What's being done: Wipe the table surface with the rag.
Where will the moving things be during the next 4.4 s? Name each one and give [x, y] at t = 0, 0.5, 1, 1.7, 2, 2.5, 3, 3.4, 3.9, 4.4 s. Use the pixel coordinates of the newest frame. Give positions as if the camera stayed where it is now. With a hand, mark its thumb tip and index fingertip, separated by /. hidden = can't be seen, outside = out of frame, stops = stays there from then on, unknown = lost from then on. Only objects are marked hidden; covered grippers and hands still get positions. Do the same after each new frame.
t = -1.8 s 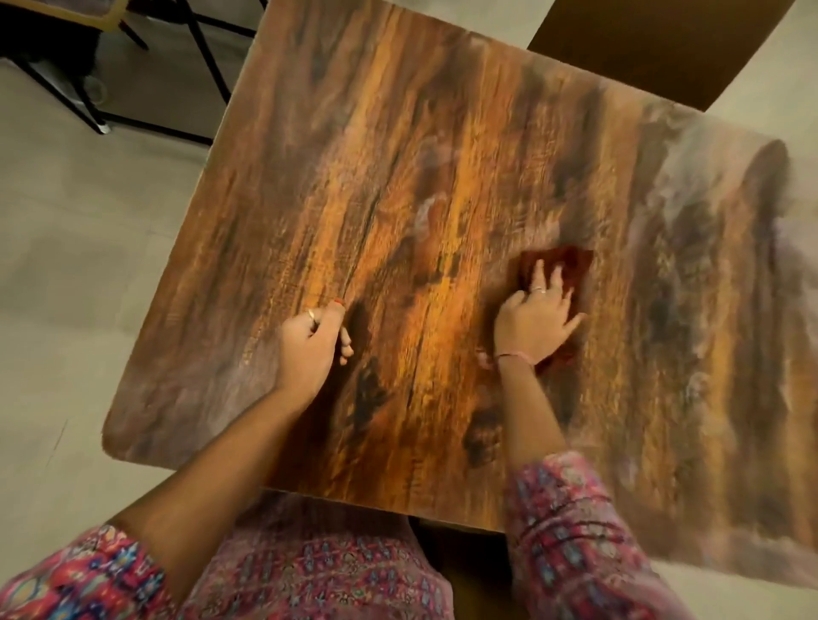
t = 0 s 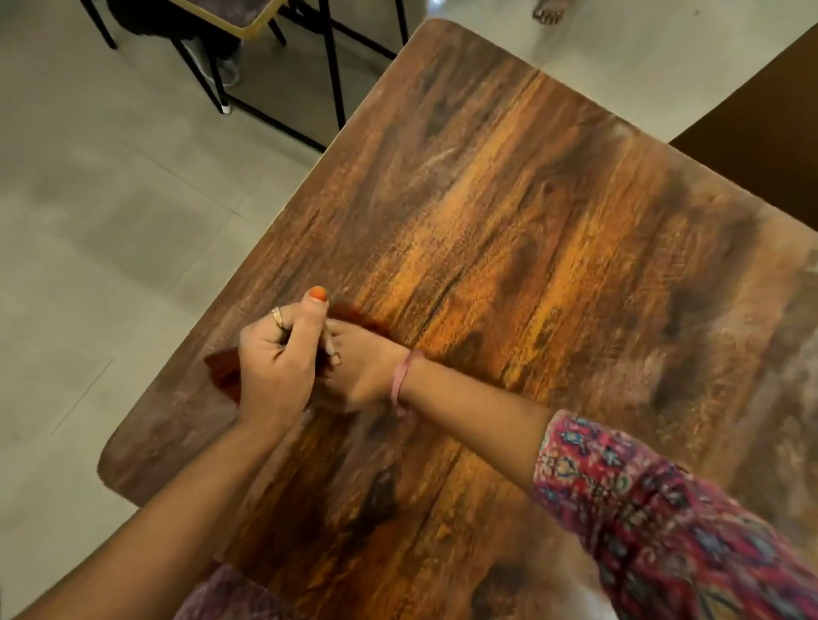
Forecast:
dark red rag: [300, 358] [402, 236] [499, 120] [220, 375] [193, 462] [274, 285] [397, 98] [445, 40] [414, 80] [220, 318]
left hand: [314, 292]/[332, 349] [340, 318]/[355, 366] [305, 324]/[324, 371] [113, 424]/[119, 491] [28, 478]/[14, 558] [67, 371]/[58, 437] [193, 245]/[205, 285] [231, 227]/[239, 261] [204, 225]/[216, 262] [65, 323]/[59, 374]

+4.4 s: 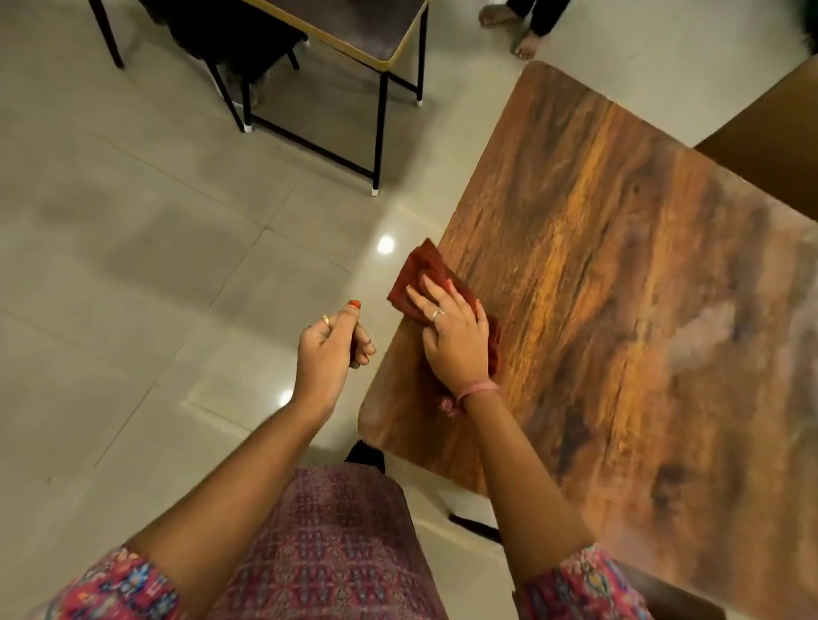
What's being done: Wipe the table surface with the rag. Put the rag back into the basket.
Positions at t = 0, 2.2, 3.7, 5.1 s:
dark red rag: [437, 297] outside outside outside
left hand: [353, 301]/[365, 341] outside outside outside
right hand: [429, 326]/[407, 287] outside outside outside

